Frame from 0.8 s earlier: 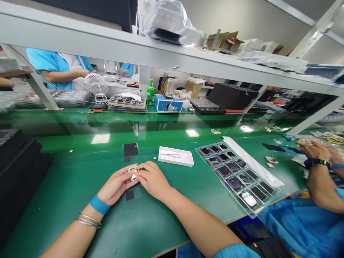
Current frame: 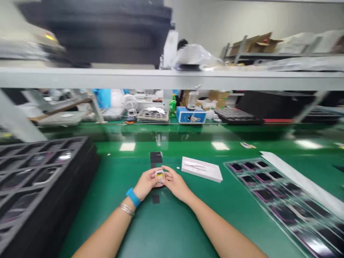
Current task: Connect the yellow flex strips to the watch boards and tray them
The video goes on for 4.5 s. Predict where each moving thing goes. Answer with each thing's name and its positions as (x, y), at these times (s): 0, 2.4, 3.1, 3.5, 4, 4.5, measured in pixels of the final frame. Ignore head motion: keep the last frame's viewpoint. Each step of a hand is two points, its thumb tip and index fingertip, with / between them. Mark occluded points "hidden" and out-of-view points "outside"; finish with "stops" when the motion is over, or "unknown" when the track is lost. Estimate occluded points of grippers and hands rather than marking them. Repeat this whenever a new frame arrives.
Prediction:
right hand: (161, 180)/(161, 167) (162, 191)/(161, 174) stops

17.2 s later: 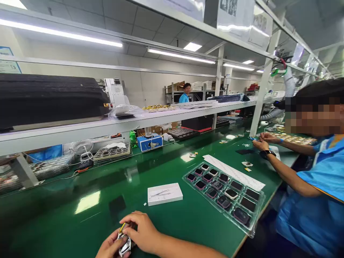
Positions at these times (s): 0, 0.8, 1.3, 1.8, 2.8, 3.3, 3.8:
white watch case with yellow-edged battery: (124, 244) (106, 246) hidden hidden (109, 251) (110, 250) (112, 249)
small black adhesive pad: hidden hidden hidden hidden outside (121, 244) (119, 221)
left hand: (128, 232)/(128, 227) (113, 235)/(114, 230) unknown
right hand: (124, 230)/(118, 222) outside/(120, 254) outside/(120, 253) outside outside/(123, 257) outside/(129, 251) (126, 226)/(126, 225)

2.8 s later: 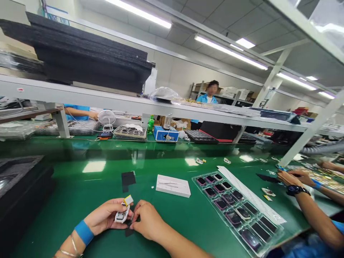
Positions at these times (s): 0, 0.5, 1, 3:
white watch case with yellow-edged battery: (123, 213) (123, 213) (124, 212) (131, 203)
small black adhesive pad: (129, 231) (132, 212) (135, 193) hidden
right hand: (130, 228)/(130, 223) (130, 224)/(133, 220) (141, 200)/(141, 199) (132, 204)/(135, 193)

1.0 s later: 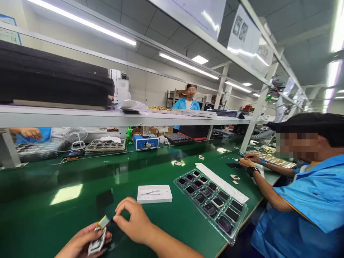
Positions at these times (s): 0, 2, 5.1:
white watch case with yellow-edged battery: (98, 241) (107, 227) hidden
right hand: (117, 219)/(117, 219) (109, 228)/(112, 214) unknown

